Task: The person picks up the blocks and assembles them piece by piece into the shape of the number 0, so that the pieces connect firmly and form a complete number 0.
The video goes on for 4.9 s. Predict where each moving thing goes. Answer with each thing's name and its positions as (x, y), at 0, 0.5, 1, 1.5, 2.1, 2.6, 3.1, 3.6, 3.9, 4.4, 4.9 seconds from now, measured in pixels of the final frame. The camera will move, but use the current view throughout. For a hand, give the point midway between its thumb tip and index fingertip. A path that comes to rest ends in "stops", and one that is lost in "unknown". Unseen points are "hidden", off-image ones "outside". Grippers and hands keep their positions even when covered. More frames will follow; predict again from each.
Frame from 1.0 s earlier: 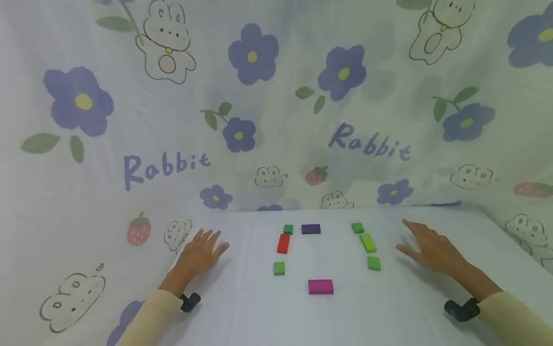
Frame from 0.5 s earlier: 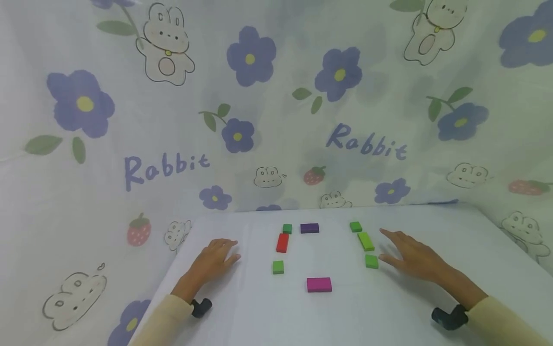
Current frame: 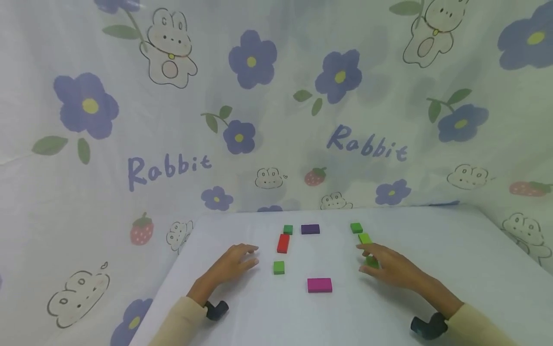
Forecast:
light green square block: (279, 267) (279, 267) (279, 267) (279, 266) (283, 268) (294, 272) (300, 275) stops
left hand: (248, 257) (259, 262) (264, 268) (266, 269) (270, 271) (281, 276) (288, 279) stops
right hand: (351, 260) (333, 267) (319, 281) (318, 287) (318, 282) (316, 285) stops

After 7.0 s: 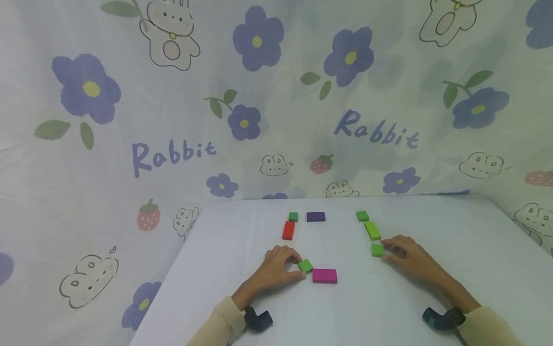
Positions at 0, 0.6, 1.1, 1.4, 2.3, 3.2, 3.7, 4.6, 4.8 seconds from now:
light green square block: (378, 250) (379, 250) (371, 253) (364, 255) (347, 265) stops
right hand: (375, 251) (375, 251) (368, 255) (361, 258) (343, 269) (339, 271) stops

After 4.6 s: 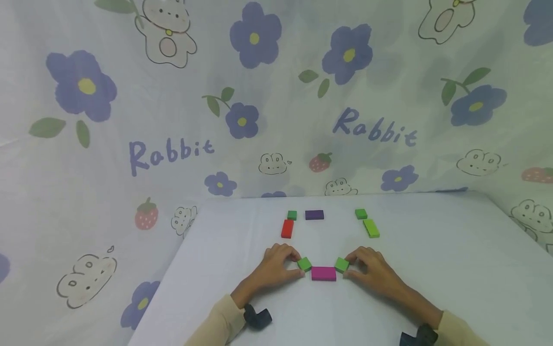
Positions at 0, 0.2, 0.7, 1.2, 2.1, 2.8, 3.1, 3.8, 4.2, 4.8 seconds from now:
right hand: (337, 270) (337, 270) (337, 269) (337, 270) (360, 240) (368, 228) (366, 229) (366, 231) (369, 229) (365, 231)

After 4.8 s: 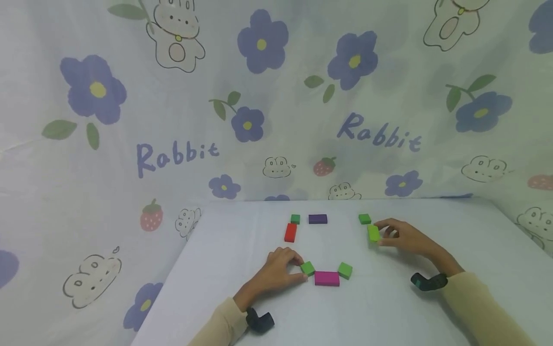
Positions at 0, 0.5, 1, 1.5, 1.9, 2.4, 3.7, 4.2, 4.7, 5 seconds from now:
lime green rectangular block: (374, 235) (362, 241) (351, 245) (347, 249) stops
left hand: (295, 273) (295, 273) (295, 272) (295, 272) (295, 273) (295, 273) (295, 271) (278, 240) (275, 234) (277, 233)
right hand: (368, 236) (357, 242) (346, 247) (342, 252) (340, 253) stops

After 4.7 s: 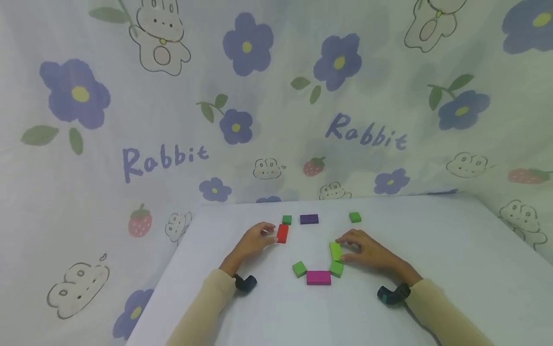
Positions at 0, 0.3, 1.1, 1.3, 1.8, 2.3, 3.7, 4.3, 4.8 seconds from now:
red rectangular block: (283, 234) (283, 234) (282, 234) (282, 233) (280, 233) (286, 237) (294, 249) stops
left hand: (266, 235) (269, 234) (271, 234) (271, 235) (270, 235) (274, 240) (282, 251) stops

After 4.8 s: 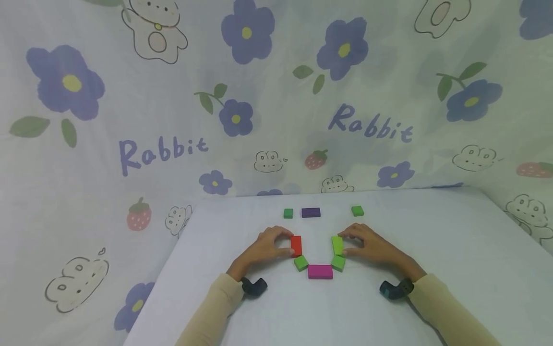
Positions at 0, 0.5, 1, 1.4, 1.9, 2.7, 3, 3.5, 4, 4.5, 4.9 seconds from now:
dark green square block: (288, 213) (288, 213) (288, 213) (288, 213) (288, 213) (288, 213) (289, 214) (288, 214) (288, 217) (292, 225) (295, 227)
left hand: (284, 246) (284, 246) (284, 246) (282, 241) (272, 224) (273, 214) (276, 213) (276, 214) (277, 217) (279, 226) (284, 227)

